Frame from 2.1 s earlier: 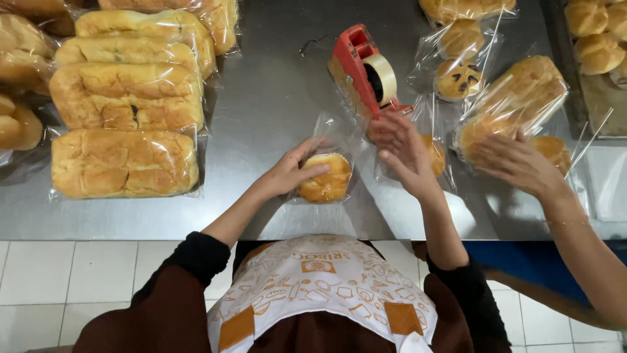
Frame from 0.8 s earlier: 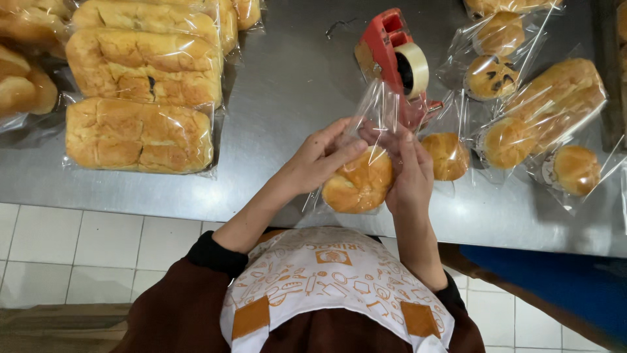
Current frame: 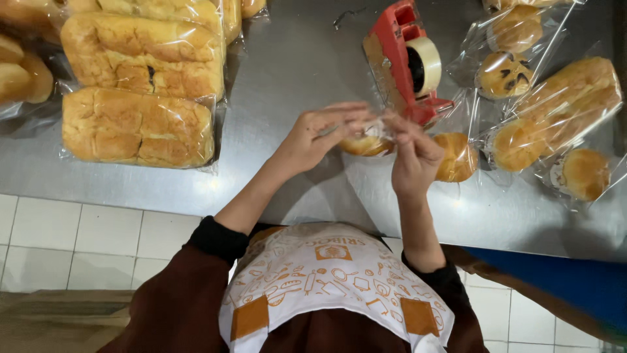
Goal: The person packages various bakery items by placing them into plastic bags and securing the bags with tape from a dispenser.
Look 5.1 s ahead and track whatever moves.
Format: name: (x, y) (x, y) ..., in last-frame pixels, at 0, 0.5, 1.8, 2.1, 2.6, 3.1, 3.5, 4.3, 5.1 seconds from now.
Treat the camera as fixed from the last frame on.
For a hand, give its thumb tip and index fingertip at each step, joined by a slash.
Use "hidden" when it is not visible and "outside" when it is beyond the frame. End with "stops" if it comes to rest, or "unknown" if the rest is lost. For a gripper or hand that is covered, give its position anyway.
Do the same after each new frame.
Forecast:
round bun in paper cup and clear bag: (365, 137) (349, 157) (324, 160) (312, 139) (328, 119) (338, 109) (346, 93) (381, 164) (340, 154)
left hand: (362, 136)/(373, 123) (345, 164)/(344, 153) (317, 173)/(293, 147) (309, 155)/(276, 125) (325, 142)/(286, 97) (335, 130)/(298, 84) (341, 122)/(298, 74) (364, 189)/(361, 124) (322, 117)/(334, 128)
right hand: (401, 141)/(398, 130) (406, 172)/(396, 167) (343, 183)/(344, 192) (427, 150)/(422, 146) (440, 90)/(437, 95) (419, 133)/(417, 138) (404, 165)/(429, 128) (423, 177)/(430, 108) (407, 163)/(416, 139)

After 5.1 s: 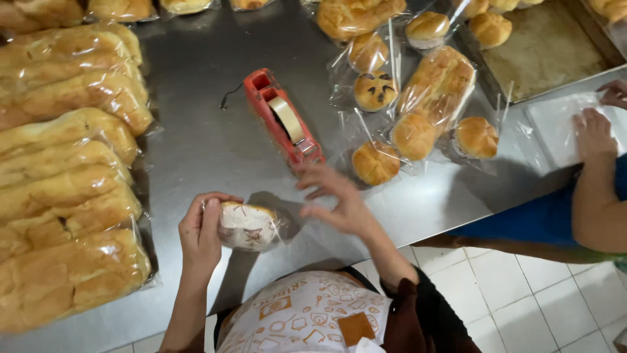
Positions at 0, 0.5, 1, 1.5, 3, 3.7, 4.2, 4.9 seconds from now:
round bun in paper cup and clear bag: (247, 226) (254, 216) (260, 215) (271, 224) (231, 189) (213, 182) (218, 182) (271, 241)
left hand: (214, 205)/(233, 206) (232, 192)/(242, 189) (241, 187)/(255, 194) (233, 204)/(258, 204) (217, 210)/(219, 188) (208, 209)/(194, 180) (215, 213)/(186, 175) (243, 237)/(276, 238)
right hand: (300, 211)/(299, 188) (316, 153)/(313, 162) (295, 221)/(293, 157) (293, 192)/(273, 189) (327, 182)/(318, 179) (324, 173)/(324, 176) (295, 230)/(302, 183) (282, 260)/(266, 228)

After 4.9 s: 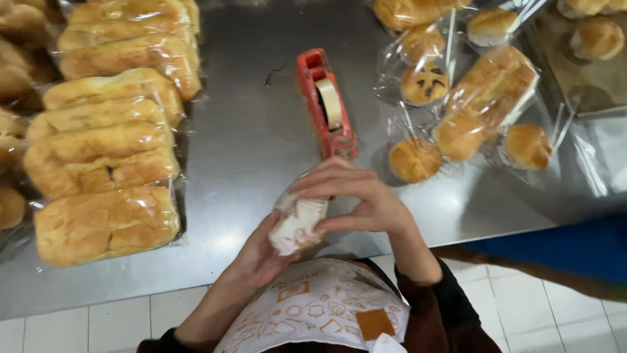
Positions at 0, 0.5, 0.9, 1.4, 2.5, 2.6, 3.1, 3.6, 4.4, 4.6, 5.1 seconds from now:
round bun in paper cup and clear bag: (299, 222) (265, 150) (262, 116) stops
round bun in paper cup and clear bag: (414, 160) (423, 160) (407, 180) (354, 194) (344, 253) (345, 255) (351, 254) (344, 174) (328, 155) (337, 152) (331, 158)
left hand: (273, 214)/(303, 220) (281, 212)/(269, 178) (303, 190)/(299, 162) (358, 225)/(338, 176) (336, 260)/(348, 224) (337, 260)/(349, 225) (347, 250)/(361, 220) (310, 215)/(308, 150) (304, 178)/(296, 121) (327, 188)/(297, 115) (325, 193)/(287, 124)
right hand: (313, 237)/(302, 203) (393, 158)/(404, 141) (421, 197)/(454, 168) (357, 232)/(391, 199) (381, 267)/(356, 249) (381, 271)/(359, 252) (388, 272)/(369, 263) (366, 209)/(378, 179) (337, 196)/(371, 150) (326, 190)/(372, 148) (316, 195)/(369, 149)

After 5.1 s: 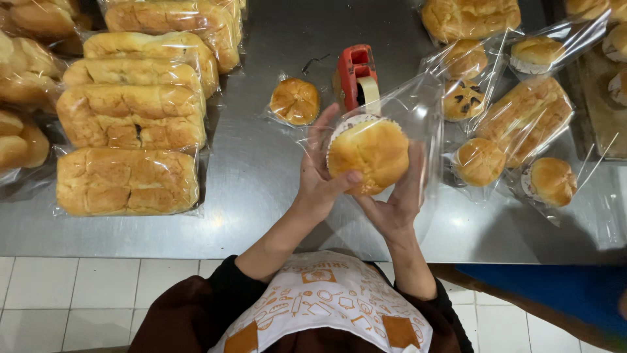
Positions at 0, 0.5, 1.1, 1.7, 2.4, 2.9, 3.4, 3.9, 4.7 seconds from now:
round bun in paper cup and clear bag: (367, 154) (358, 155) (349, 164) (307, 155) (345, 185) (340, 200) (334, 200) (336, 202) (346, 195)
left hand: (365, 186)/(335, 112) (345, 179)/(335, 115) (337, 176)/(333, 126) (303, 157)/(296, 139) (328, 172)/(341, 169) (314, 209)/(322, 206) (307, 213)/(314, 213) (308, 210)/(311, 209) (317, 182)/(322, 182)
right hand: (346, 188)/(411, 152) (349, 192)/(405, 148) (336, 202)/(405, 154) (401, 166)/(398, 138) (359, 188)/(355, 186) (360, 225)/(353, 220) (358, 232)/(352, 231) (354, 229)/(346, 227) (363, 218)/(361, 230)

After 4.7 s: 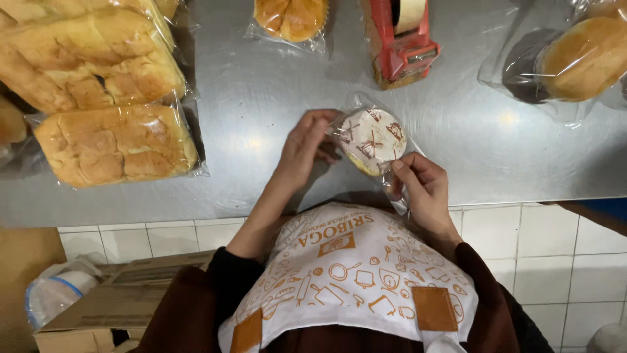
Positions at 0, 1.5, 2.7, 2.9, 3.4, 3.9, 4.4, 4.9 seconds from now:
round bun in paper cup and clear bag: (372, 140) (279, 68) (366, 158) (371, 175) (387, 172) (373, 170) (358, 160) (364, 167)
left hand: (331, 130)/(340, 125) (291, 107)/(224, 27) (359, 156)/(380, 109) (363, 165)/(389, 133) (376, 156)/(409, 133) (389, 191)/(391, 139) (370, 186)/(359, 120) (368, 186)/(362, 130)
right hand: (395, 167)/(393, 182) (456, 103)/(461, 102) (544, 114)/outside (542, 123)/(527, 93) (562, 120)/(553, 112) (408, 232)/(405, 177) (399, 196)/(412, 161) (392, 170)/(398, 161)

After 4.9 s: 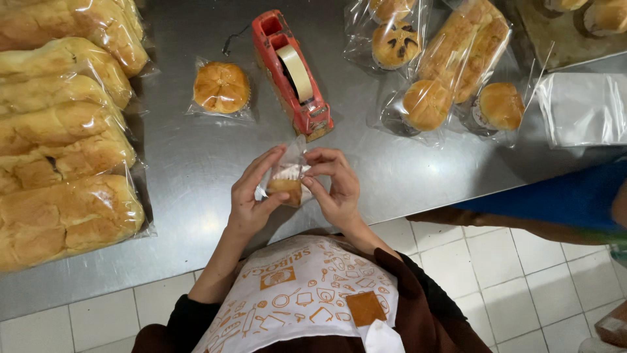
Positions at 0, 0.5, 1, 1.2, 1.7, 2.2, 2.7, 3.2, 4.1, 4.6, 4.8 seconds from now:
round bun in paper cup and clear bag: (286, 185) (283, 186) (275, 168) (273, 172) (274, 172) (273, 173) (276, 175) (285, 187) (242, 154) (232, 124) (223, 117)
left hand: (292, 200)/(280, 159) (264, 160)/(272, 161) (254, 175)/(258, 171) (256, 184)/(258, 184) (254, 195)/(262, 187) (251, 187)/(259, 188) (251, 193)/(256, 188) (258, 196)/(259, 196) (238, 161)/(202, 144) (232, 135)/(183, 112) (231, 139)/(172, 111)
right hand: (306, 183)/(309, 176) (328, 158)/(328, 153) (318, 165)/(313, 161) (315, 175)/(308, 174) (323, 184)/(317, 190) (323, 188)/(321, 186) (321, 184)/(315, 185) (315, 188)/(314, 195) (324, 110)/(327, 104) (336, 136)/(336, 143) (335, 147)/(335, 150)

